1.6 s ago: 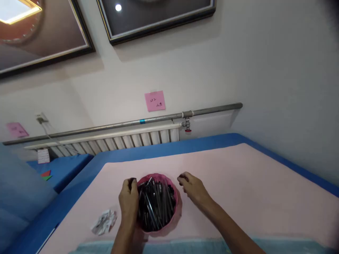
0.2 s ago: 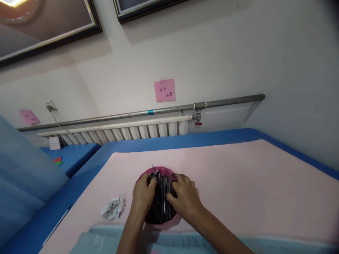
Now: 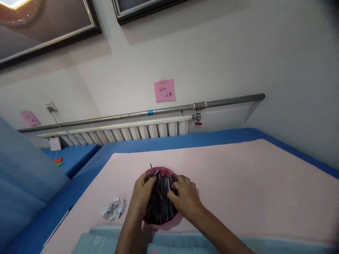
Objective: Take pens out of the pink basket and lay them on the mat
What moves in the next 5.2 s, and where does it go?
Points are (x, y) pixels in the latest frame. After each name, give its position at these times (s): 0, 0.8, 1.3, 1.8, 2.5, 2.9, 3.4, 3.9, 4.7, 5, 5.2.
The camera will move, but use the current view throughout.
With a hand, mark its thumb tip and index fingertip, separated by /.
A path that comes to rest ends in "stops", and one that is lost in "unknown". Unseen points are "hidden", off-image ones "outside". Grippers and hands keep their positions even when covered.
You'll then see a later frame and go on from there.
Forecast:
left hand: (156, 176)/(155, 177) (145, 167)/(143, 167) (145, 168)/(142, 167) (145, 168)/(143, 167) (155, 170)/(155, 169) (161, 175)/(159, 168) (160, 173)/(158, 171) stops
right hand: (172, 189)/(171, 192) (174, 186)/(168, 183) (174, 187)/(168, 185) (173, 188)/(168, 187) (181, 175)/(178, 176) (181, 187)/(175, 185) (176, 179)/(176, 183) (171, 184)/(171, 185) (171, 182)/(172, 186) (175, 186)/(172, 189) (176, 189)/(170, 184)

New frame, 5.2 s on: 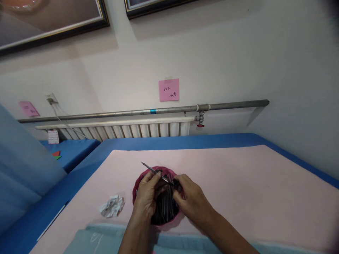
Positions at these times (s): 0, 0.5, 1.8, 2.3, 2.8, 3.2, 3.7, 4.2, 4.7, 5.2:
black pen with clear barrel: (157, 174) (158, 175) (159, 175) (174, 170) (184, 169) (184, 170) (183, 170) (169, 181) (162, 184) (162, 185)
left hand: (163, 172)/(160, 172) (163, 172)/(161, 172) (166, 175)/(165, 174) (159, 171)/(160, 168) (139, 178)/(140, 181) (153, 180)/(154, 177) (152, 178)/(153, 177) (148, 168)/(147, 168) stops
right hand: (177, 190)/(172, 184) (173, 189)/(171, 187) (174, 189)/(174, 194) (180, 180)/(175, 176) (186, 178)/(184, 177) (186, 178)/(184, 177) (187, 178)/(184, 178) (178, 191)/(172, 188) (174, 196)/(169, 197) (172, 196)/(167, 196)

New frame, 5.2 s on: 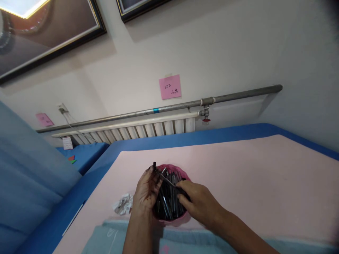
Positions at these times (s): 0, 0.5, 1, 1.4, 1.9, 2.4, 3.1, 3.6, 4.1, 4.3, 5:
black pen with clear barrel: (171, 183) (167, 184) (166, 184) (167, 183) (167, 184) (168, 185) (171, 184) (180, 168) (189, 169) stops
left hand: (153, 168)/(153, 166) (154, 167)/(154, 166) (155, 167)/(155, 166) (156, 167)/(155, 165) (150, 164)/(153, 163) (157, 166)/(157, 166) (164, 167)/(164, 169) (144, 167)/(145, 167) (142, 172)/(144, 170) (143, 172)/(144, 170) (156, 201)/(158, 200)
right hand: (182, 193)/(176, 193) (177, 198)/(173, 198) (176, 200)/(172, 199) (176, 199)/(172, 198) (177, 199)/(173, 198) (176, 198)/(172, 198) (176, 195)/(174, 196) (184, 179)/(179, 177) (191, 174)/(188, 175) (191, 174)/(190, 177) (189, 175)/(188, 178)

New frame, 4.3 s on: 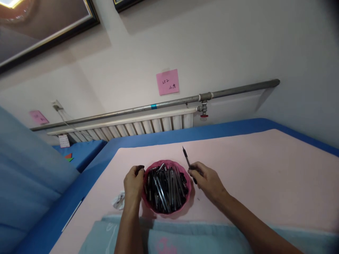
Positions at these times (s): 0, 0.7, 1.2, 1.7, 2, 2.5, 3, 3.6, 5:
left hand: (143, 169)/(144, 166) (157, 195)/(158, 195) (155, 197)/(158, 196) (154, 195)/(159, 195) (152, 196)/(158, 197) (154, 193)/(156, 194) (148, 199)/(153, 197) (150, 201)/(155, 198) (162, 184)/(163, 177)

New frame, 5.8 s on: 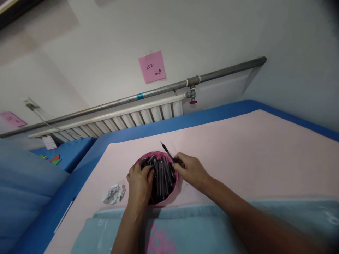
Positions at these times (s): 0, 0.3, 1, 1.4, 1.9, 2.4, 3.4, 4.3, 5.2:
black pen with clear barrel: (171, 156) (161, 165) (155, 168) (154, 170) (152, 173) (150, 174) (150, 175) (143, 179) (162, 162)
left hand: (151, 170)/(152, 166) (141, 167)/(141, 163) (139, 171)/(140, 163) (140, 171)/(143, 165) (139, 171)/(137, 166) (136, 166)/(136, 166) (137, 167)/(138, 168) (133, 172)/(135, 168) (130, 169)/(131, 168)
right hand: (176, 163)/(174, 165) (169, 169)/(165, 169) (168, 170)/(164, 169) (168, 171)/(165, 170) (165, 177)/(162, 176) (162, 179)/(159, 179) (161, 179)/(158, 180) (157, 183)/(153, 191) (166, 162)/(168, 170)

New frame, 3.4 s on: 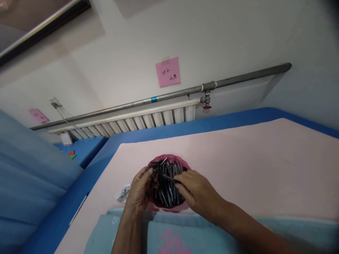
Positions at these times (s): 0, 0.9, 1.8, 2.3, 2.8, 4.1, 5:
black pen with clear barrel: (168, 178) (163, 181) (182, 165) (180, 164) (171, 167) (215, 152) (211, 158)
left hand: (154, 169)/(154, 170) (151, 173)/(152, 169) (144, 170)/(145, 169) (143, 170)/(143, 169) (148, 171)/(151, 164) (159, 176)/(161, 170) (164, 185)/(159, 185)
right hand: (178, 183)/(174, 184) (175, 187)/(171, 194) (185, 166)/(187, 174) (184, 168)/(180, 172) (184, 171)/(176, 167) (221, 153)/(217, 154) (182, 177)/(184, 178)

